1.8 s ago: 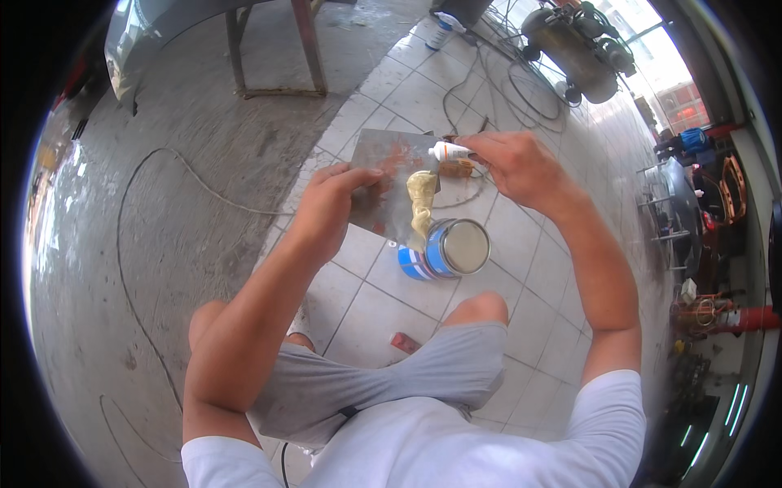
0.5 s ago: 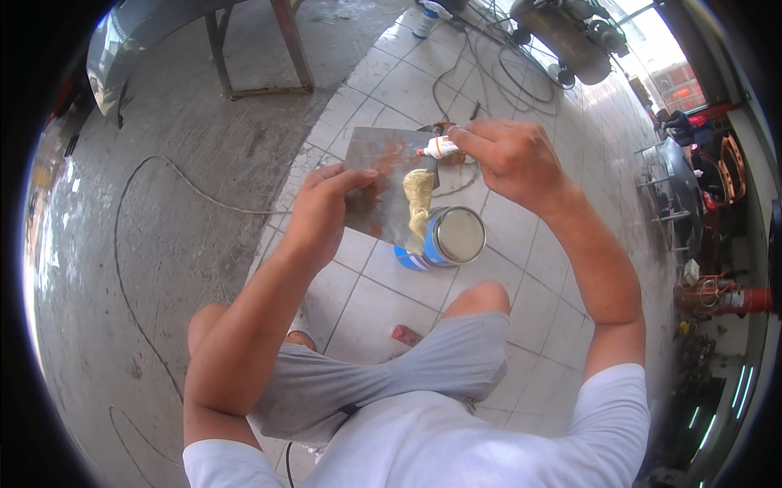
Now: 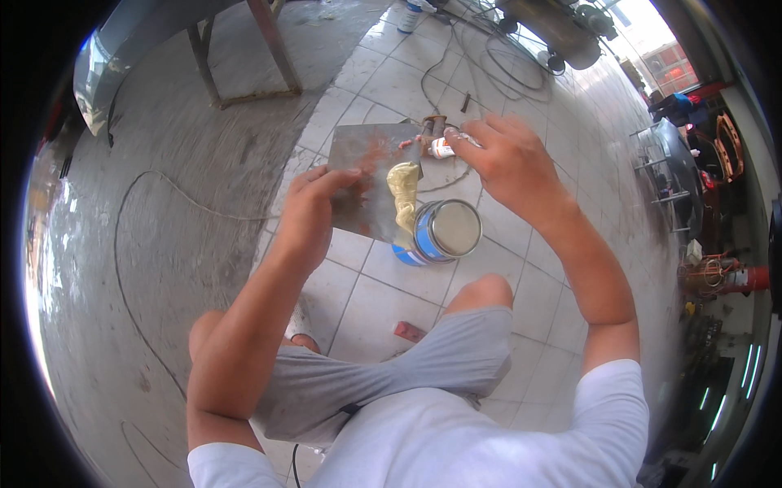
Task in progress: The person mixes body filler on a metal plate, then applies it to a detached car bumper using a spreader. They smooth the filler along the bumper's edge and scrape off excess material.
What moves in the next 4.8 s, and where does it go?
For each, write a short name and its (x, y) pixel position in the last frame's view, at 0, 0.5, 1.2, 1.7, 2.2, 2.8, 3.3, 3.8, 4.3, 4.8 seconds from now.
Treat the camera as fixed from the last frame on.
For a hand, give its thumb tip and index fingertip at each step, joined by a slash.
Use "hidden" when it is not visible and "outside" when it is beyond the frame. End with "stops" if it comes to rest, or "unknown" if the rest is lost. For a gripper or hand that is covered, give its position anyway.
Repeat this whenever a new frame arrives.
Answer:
metal plate with yellow filler: (373, 178) (355, 166) (346, 162) hidden hidden (154, 386) (261, 259) (280, 245) (286, 233) (161, 113)
flat metal spreader: hidden (405, 151) (446, 164) hidden (739, 270) (383, 422) (324, 265) (313, 250) (303, 228) outside
small white hardener tube: (445, 146) (446, 208) hidden hidden (454, 220) stops
left hand: (351, 170)/(356, 176) (323, 160)/(334, 164) (324, 163)/(347, 159) unknown
right hand: (483, 150)/(454, 133) (448, 220)/(457, 201) (449, 167)/(452, 155) unknown

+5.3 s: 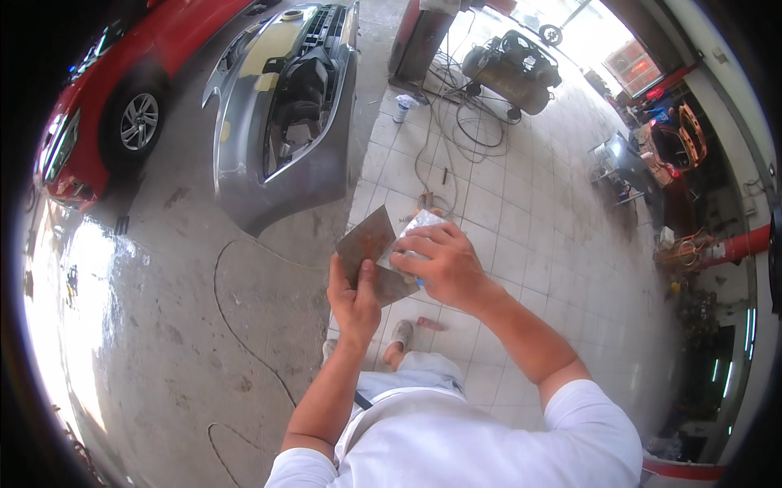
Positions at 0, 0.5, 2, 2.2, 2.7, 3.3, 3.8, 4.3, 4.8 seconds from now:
metal plate with yellow filler: (373, 254) (302, 289) (213, 392) (277, 381) (263, 357) (271, 363) (237, 371) (268, 385) (261, 380)
flat metal spreader: (418, 239) (397, 332) (320, 395) (320, 325) (348, 324) (324, 381) (327, 353) (307, 368) (308, 334)
left hand: (366, 263)/(359, 248) (290, 296)/(277, 276) (207, 405)/(184, 389) (256, 384)/(241, 360) (255, 370)/(240, 354) (245, 368)/(237, 346) (235, 379)/(221, 367) (254, 398)/(243, 385) (241, 389)/(229, 364)
right hand: (420, 269)/(398, 260) (405, 355)/(387, 358) (344, 406)/(318, 455) (350, 339)/(304, 359) (370, 338)/(340, 343) (338, 390)/(307, 416) (354, 373)/(313, 393) (329, 377)/(284, 399) (336, 350)/(298, 370)

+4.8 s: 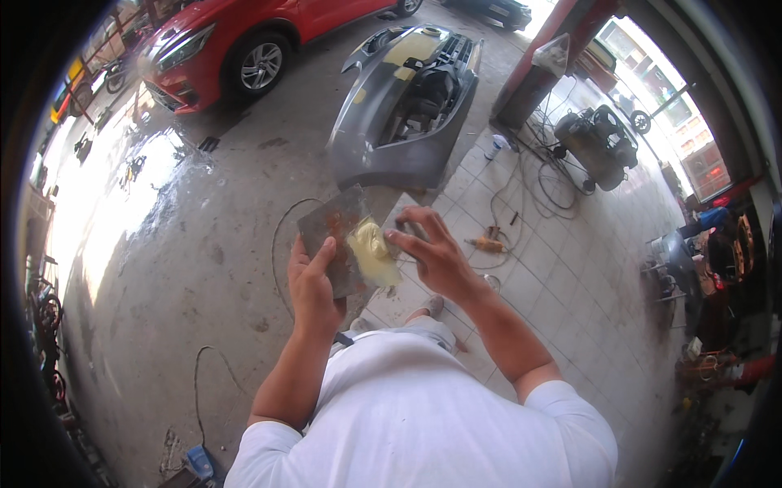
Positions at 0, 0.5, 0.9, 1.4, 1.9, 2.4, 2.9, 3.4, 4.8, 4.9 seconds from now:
metal plate with yellow filler: (347, 240) (327, 223) (344, 234) (333, 206) (285, 200) (350, 220) (353, 232) (340, 216) (332, 219) (330, 205)
flat metal spreader: (404, 222) (395, 264) (430, 221) (396, 234) (378, 240) (396, 222) (412, 202) (393, 212) (407, 202) (384, 228)
left hand: (329, 236)/(326, 219) (326, 232)/(310, 216) (331, 238)/(322, 221) (329, 218)/(317, 207) (279, 216)/(264, 200) (348, 246)/(336, 226) (326, 234)/(325, 217) (334, 235)/(326, 219) (322, 224)/(313, 210) (316, 215)/(303, 203)
right hand: (415, 252)/(385, 244) (410, 289)/(383, 288) (441, 239)/(411, 230) (402, 268)/(366, 264) (385, 283)/(356, 285) (399, 260)/(369, 254) (420, 236)/(389, 228) (395, 257)/(359, 250) (419, 236)/(382, 229) (400, 262)/(363, 259)

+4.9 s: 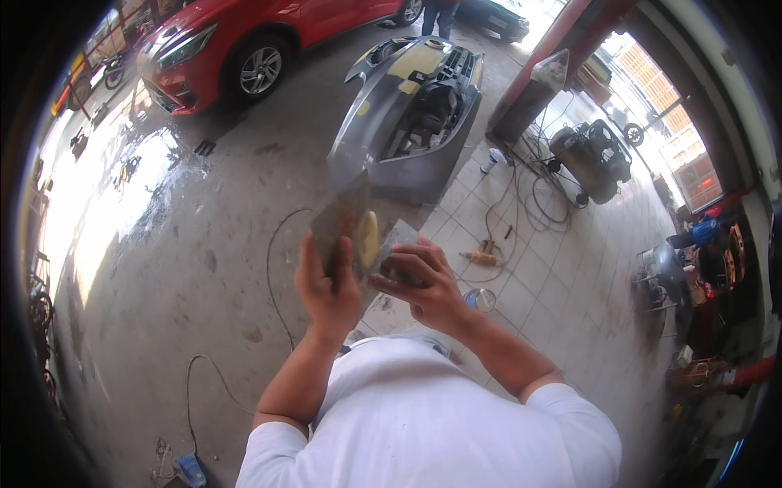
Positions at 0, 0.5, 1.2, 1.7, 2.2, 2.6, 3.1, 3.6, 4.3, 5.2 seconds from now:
metal plate with yellow filler: (346, 228) (355, 223) (371, 245) (360, 216) (385, 202) (454, 185) (498, 159) (504, 109) (503, 106) (503, 128)
flat metal spreader: (397, 251) (416, 237) (447, 231) (429, 277) (440, 254) (491, 199) (528, 167) (517, 174) (531, 148) (538, 158)
left hand: (332, 239)/(318, 225) (349, 240)/(336, 223) (358, 250)/(348, 228) (343, 219)/(337, 202) (384, 209)/(375, 195) (447, 185)/(441, 170) (489, 149)/(483, 136) (499, 111)/(495, 97) (495, 106)/(493, 97) (495, 119)/(490, 112)
right hand: (412, 284)/(377, 283) (421, 275)/(385, 266) (464, 248)/(434, 237) (419, 296)/(403, 290) (443, 287)/(416, 276) (477, 238)/(470, 207) (518, 196)/(519, 170) (516, 197)/(507, 173) (517, 171)/(509, 146) (537, 177)/(535, 147)

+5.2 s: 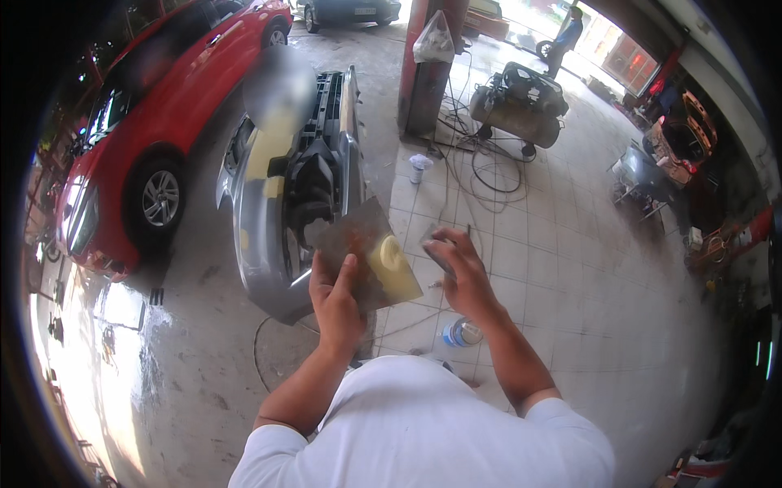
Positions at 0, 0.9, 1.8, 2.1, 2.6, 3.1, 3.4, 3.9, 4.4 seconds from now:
metal plate with yellow filler: (368, 254) (301, 268) (318, 250) (279, 246) (286, 268) (258, 262) (305, 269) (362, 253) (343, 251)
flat metal spreader: (437, 250) (377, 302) (375, 249) (364, 273) (393, 174) (365, 191) (365, 290) (420, 237) (400, 290)
left hand: (349, 255)/(342, 236) (286, 272)/(268, 255) (308, 268)/(296, 251) (277, 262)/(260, 240) (272, 264)/(280, 247) (255, 273)/(256, 250) (289, 266)/(287, 247) (342, 269)/(337, 247) (318, 245)/(317, 230)
right hand: (447, 271)/(426, 243) (381, 307)/(352, 303) (389, 288)/(349, 281) (377, 309)/(343, 302) (382, 213)/(357, 198) (347, 230)/(321, 211) (375, 302)/(347, 272) (434, 272)/(398, 256) (399, 307)/(379, 297)

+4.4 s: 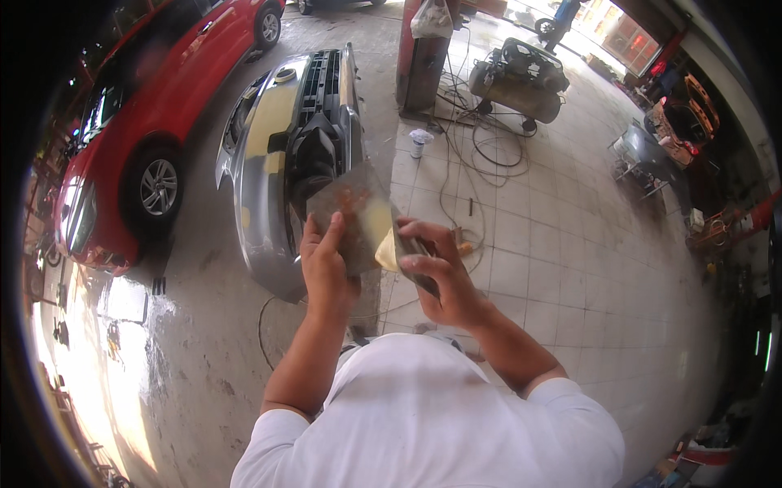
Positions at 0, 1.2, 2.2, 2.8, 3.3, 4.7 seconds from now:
metal plate with yellow filler: (352, 220) (351, 208) (433, 77) (416, 50) (403, 30) (361, 25)
flat metal spreader: (413, 256) (425, 195) (479, 105) (447, 63) (427, 42) (398, 30)
left hand: (326, 214)/(324, 200) (341, 201)/(343, 194) (431, 81)/(422, 74) (407, 47)/(402, 48) (403, 31)/(396, 30) (363, 26)/(356, 26)
right hand: (411, 275)/(393, 262) (435, 215)/(404, 200) (485, 124)/(470, 107) (448, 75)/(440, 53) (436, 52)/(422, 43) (411, 40)/(399, 32)

